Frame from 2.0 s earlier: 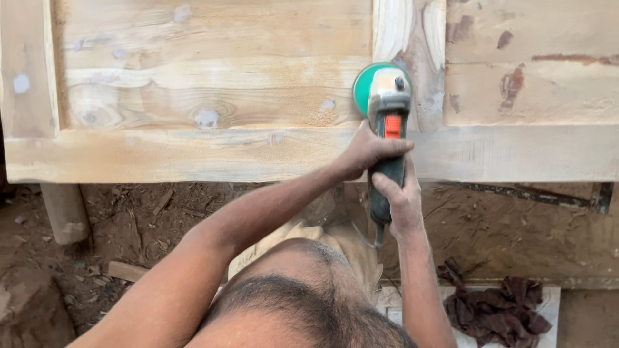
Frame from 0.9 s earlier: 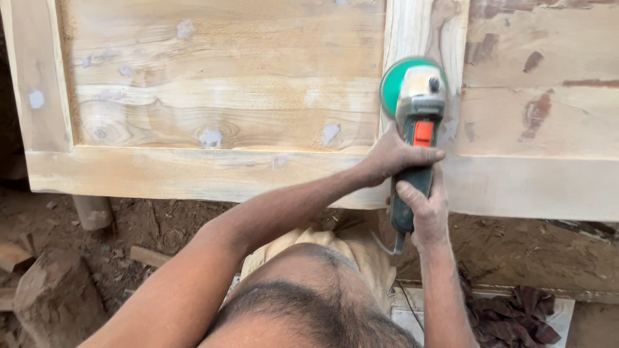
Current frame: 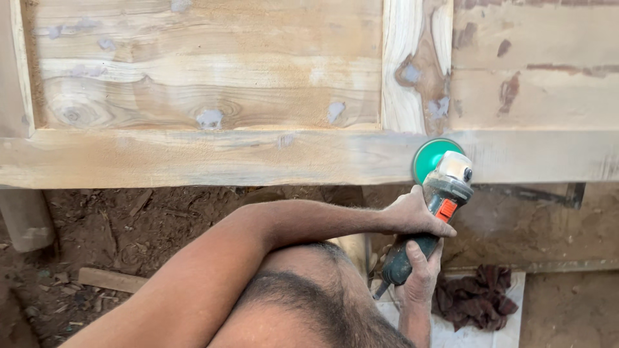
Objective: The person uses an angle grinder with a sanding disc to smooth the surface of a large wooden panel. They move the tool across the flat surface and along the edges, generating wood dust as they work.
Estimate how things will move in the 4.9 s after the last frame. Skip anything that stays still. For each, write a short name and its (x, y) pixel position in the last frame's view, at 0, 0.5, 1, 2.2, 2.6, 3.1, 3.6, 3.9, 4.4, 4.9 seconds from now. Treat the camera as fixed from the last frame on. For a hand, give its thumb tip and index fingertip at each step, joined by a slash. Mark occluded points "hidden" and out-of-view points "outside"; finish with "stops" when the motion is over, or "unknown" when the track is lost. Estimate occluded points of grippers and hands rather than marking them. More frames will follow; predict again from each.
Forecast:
angle grinder with green sanding disc: (441, 206) (457, 79) outside (407, 175) (389, 206) (525, 207) (568, 195) (612, 200) outside outside
left hand: (451, 234)/(421, 201) (479, 94)/(461, 84) outside (425, 193)/(407, 185) (415, 222)/(395, 202) (542, 220)/(518, 207) (592, 213)/(563, 194) outside/(584, 196) outside outside
right hand: (413, 244)/(433, 219) (445, 121)/(449, 106) outside (389, 225)/(400, 192) (398, 259)/(397, 220) (540, 263)/(526, 213) (574, 244)/(565, 211) (608, 245)/(603, 217) outside outside

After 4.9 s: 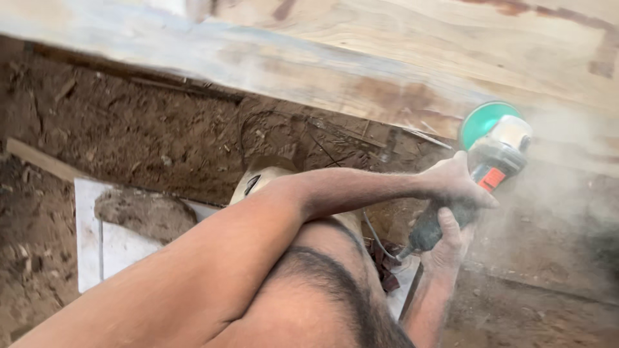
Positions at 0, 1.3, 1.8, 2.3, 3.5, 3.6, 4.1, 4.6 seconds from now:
angle grinder with green sanding disc: (485, 178) (260, 138) (334, 160) (418, 186) (274, 143) (300, 153) (415, 192) (477, 190)
left hand: (486, 204)/(463, 165) (277, 150)/(277, 135) (351, 178)/(346, 160) (432, 212)/(411, 176) (294, 155)/(291, 135) (315, 166)/(308, 142) (429, 218)/(407, 182) (487, 220)/(451, 180)
right hand: (439, 212)/(459, 190) (254, 191)/(277, 142) (319, 212)/(345, 170) (392, 230)/(414, 204) (273, 195)/(294, 147) (294, 205)/(317, 158) (389, 236)/(413, 209) (435, 229)/(462, 203)

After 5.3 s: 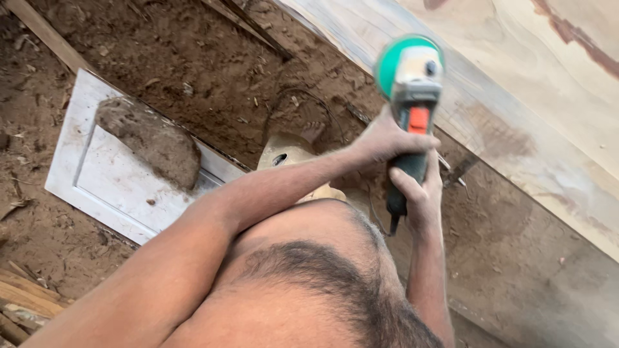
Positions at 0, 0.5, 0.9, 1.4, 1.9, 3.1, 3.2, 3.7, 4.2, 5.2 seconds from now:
angle grinder with green sanding disc: (415, 120) (381, 63) (485, 135) (562, 203) (532, 223) (473, 177) (487, 196) (539, 263) (467, 193) (561, 275)
left hand: (434, 144)/(421, 117) (403, 85)/(392, 71) (503, 159)/(490, 136) (573, 234)/(550, 205) (539, 255)/(501, 209) (492, 202)/(476, 168) (506, 224)/(493, 190) (546, 293)/(516, 248) (483, 221)/(475, 196) (581, 305)/(566, 275)
right hand: (396, 172)/(413, 139) (376, 127)/(406, 80) (467, 190)/(486, 150) (534, 248)/(550, 219) (493, 252)/(514, 232) (457, 226)/(483, 185) (470, 243)/(495, 204) (504, 291)/(522, 271) (449, 243)/(470, 204) (544, 321)/(560, 280)

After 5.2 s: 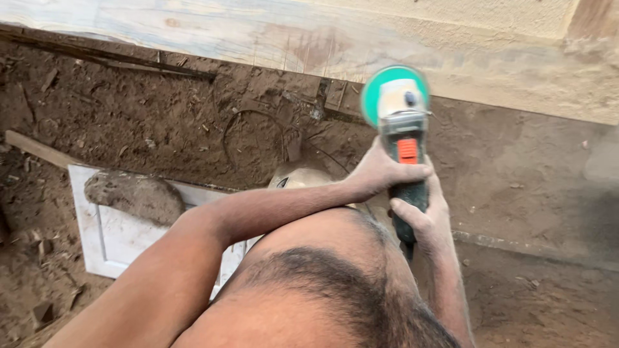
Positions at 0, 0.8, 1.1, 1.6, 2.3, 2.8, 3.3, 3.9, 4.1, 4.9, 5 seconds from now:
angle grinder with green sanding disc: (405, 150) (524, 158) (449, 131) (328, 61) (545, 99) outside (580, 118) outside (598, 125) (553, 155) (578, 157)
left hand: (426, 170)/(418, 147) (539, 187)/(500, 152) (468, 156)/(452, 136) (351, 68)/(347, 61) (573, 123)/(554, 110) outside/(614, 139) (598, 148)/(569, 127) outside/(607, 133) (609, 158)/(584, 130) (571, 185)/(560, 150) (592, 186)/(580, 155)
right hand: (396, 203)/(421, 157) (486, 199)/(512, 172) (427, 182)/(446, 151) (345, 120)/(357, 61) (529, 159)/(541, 122) (603, 173)/outside (546, 169)/(552, 146) (596, 164)/(606, 141) (553, 173)/(558, 151) (515, 199)/(527, 175) (536, 197)/(545, 175)

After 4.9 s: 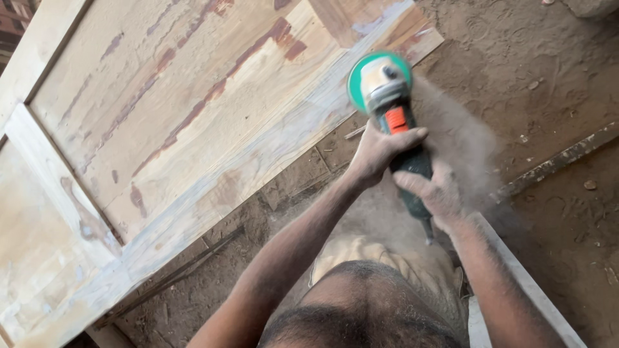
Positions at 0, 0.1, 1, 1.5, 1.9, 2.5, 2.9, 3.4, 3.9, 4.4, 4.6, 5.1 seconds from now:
angle grinder with green sanding disc: (395, 121) (412, 104) (333, 176) (433, 97) (387, 141) (262, 234) (333, 194) (417, 124) (289, 159) (181, 237) (153, 266) (150, 268)
left hand: (422, 131)/(404, 107) (439, 116)/(422, 96) (361, 178)/(348, 159) (460, 116)/(438, 105) (411, 155)/(398, 143) (275, 232)/(270, 216) (348, 204)/(332, 180) (444, 138)/(408, 125) (302, 166)/(310, 151) (189, 235)/(198, 221) (158, 263)/(167, 250) (155, 264)/(158, 251)
right hand: (400, 175)/(405, 142) (412, 159)/(418, 130) (359, 221)/(366, 171) (430, 158)/(436, 129) (390, 195)/(392, 161) (292, 267)/(286, 214) (352, 242)/(355, 194) (413, 183)/(421, 139) (303, 207)/(303, 171) (190, 275)/(194, 241) (173, 295)/(169, 257) (166, 297)/(159, 254)

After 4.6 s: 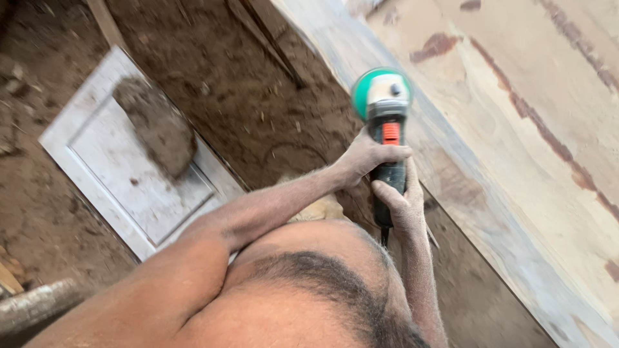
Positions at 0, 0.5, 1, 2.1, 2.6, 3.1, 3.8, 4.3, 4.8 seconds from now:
angle grinder with green sanding disc: (389, 134) (396, 141) (440, 66) (403, 12) (386, 11) (375, 17) (392, 25) (412, 53) (411, 49)
left hand: (406, 156)/(398, 138) (412, 160)/(405, 136) (447, 89)/(425, 69) (404, 39)/(383, 33) (388, 41)/(367, 31) (378, 45)/(358, 36) (391, 54)/(394, 44) (423, 68)/(415, 65) (426, 57)/(408, 61)
right hand: (375, 189)/(398, 152) (384, 193)/(410, 148) (396, 96)/(430, 90) (374, 44)/(364, 36) (357, 36)/(353, 28) (343, 41)/(345, 32) (339, 48)/(367, 40) (374, 92)/(425, 73) (383, 86)/(425, 61)

